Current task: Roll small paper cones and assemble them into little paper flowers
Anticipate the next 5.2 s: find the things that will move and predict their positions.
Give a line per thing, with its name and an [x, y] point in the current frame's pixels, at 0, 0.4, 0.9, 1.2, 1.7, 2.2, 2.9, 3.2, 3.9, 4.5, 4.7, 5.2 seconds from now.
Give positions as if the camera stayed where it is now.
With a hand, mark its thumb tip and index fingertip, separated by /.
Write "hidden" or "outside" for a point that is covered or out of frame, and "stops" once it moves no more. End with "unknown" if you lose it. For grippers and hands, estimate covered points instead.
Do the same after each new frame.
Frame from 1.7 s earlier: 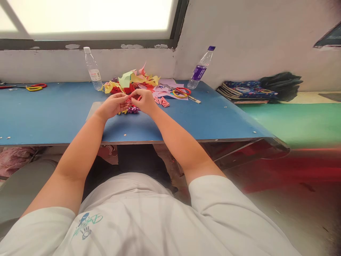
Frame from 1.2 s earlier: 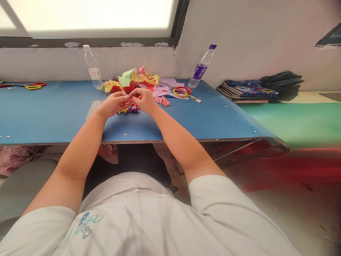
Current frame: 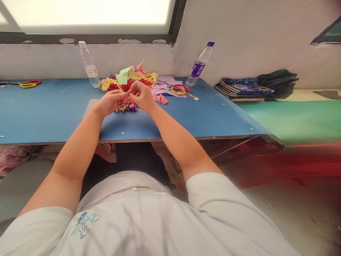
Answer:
right hand: [127, 95]/[130, 94] [126, 96]/[127, 96] [124, 93]/[129, 93] [123, 92]/[129, 93] [121, 92]/[129, 93] [123, 93]/[129, 93] stops

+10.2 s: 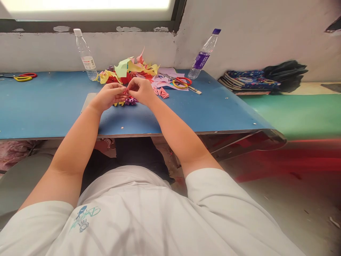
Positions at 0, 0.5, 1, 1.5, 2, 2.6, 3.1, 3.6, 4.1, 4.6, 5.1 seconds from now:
right hand: [124, 92]/[128, 91] [124, 93]/[125, 92] [123, 97]/[128, 95] [124, 97]/[128, 94] [126, 97]/[128, 95] [122, 93]/[127, 92] [126, 93]/[127, 93] [126, 94]/[129, 92] [121, 93]/[129, 92] [122, 93]/[127, 87] [122, 97]/[121, 88]

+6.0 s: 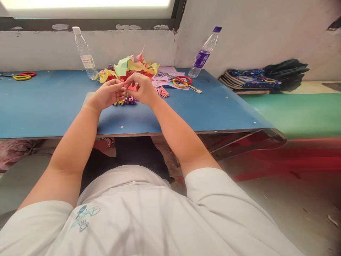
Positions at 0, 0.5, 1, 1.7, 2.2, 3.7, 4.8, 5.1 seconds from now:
left hand: [127, 82]/[119, 87] [126, 85]/[119, 86] [127, 88]/[121, 87] [127, 87]/[121, 88] [128, 84]/[121, 90] [125, 94]/[121, 91] stops
right hand: [118, 89]/[126, 88] [117, 90]/[129, 86] [119, 90]/[127, 86] [120, 92]/[130, 91] [122, 91]/[127, 90] [118, 93]/[129, 91] [121, 91]/[127, 92] [126, 92]/[126, 93]

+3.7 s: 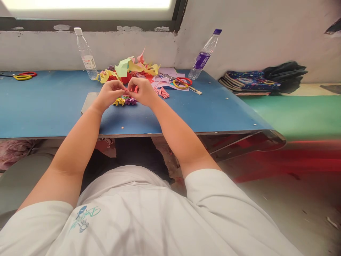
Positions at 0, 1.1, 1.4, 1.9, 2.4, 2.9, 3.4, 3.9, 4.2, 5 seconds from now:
right hand: [119, 94]/[129, 91] [122, 91]/[128, 93] [126, 93]/[126, 94] [122, 94]/[128, 95] [128, 93]/[129, 93] [132, 93]/[128, 93] [128, 95]/[127, 94] [123, 92]/[129, 91] [128, 93]/[129, 90] [118, 95]/[133, 91]

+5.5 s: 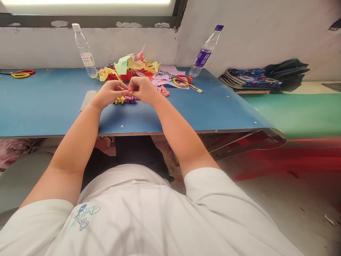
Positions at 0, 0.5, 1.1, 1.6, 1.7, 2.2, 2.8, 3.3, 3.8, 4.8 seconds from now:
left hand: [133, 95]/[125, 94] [132, 95]/[125, 95] [129, 98]/[127, 97] [129, 95]/[127, 93] [130, 94]/[127, 92] [129, 87]/[124, 87] [130, 89]/[123, 88] [129, 90]/[124, 89] [127, 92]/[124, 90] [130, 89]/[124, 89]
right hand: [119, 96]/[134, 91] [128, 97]/[133, 93] [127, 100]/[134, 93] [127, 100]/[132, 94] [125, 99]/[133, 93] [122, 90]/[128, 90] [129, 92]/[127, 93] [122, 94]/[129, 90] [121, 96]/[129, 93] [120, 96]/[129, 92]

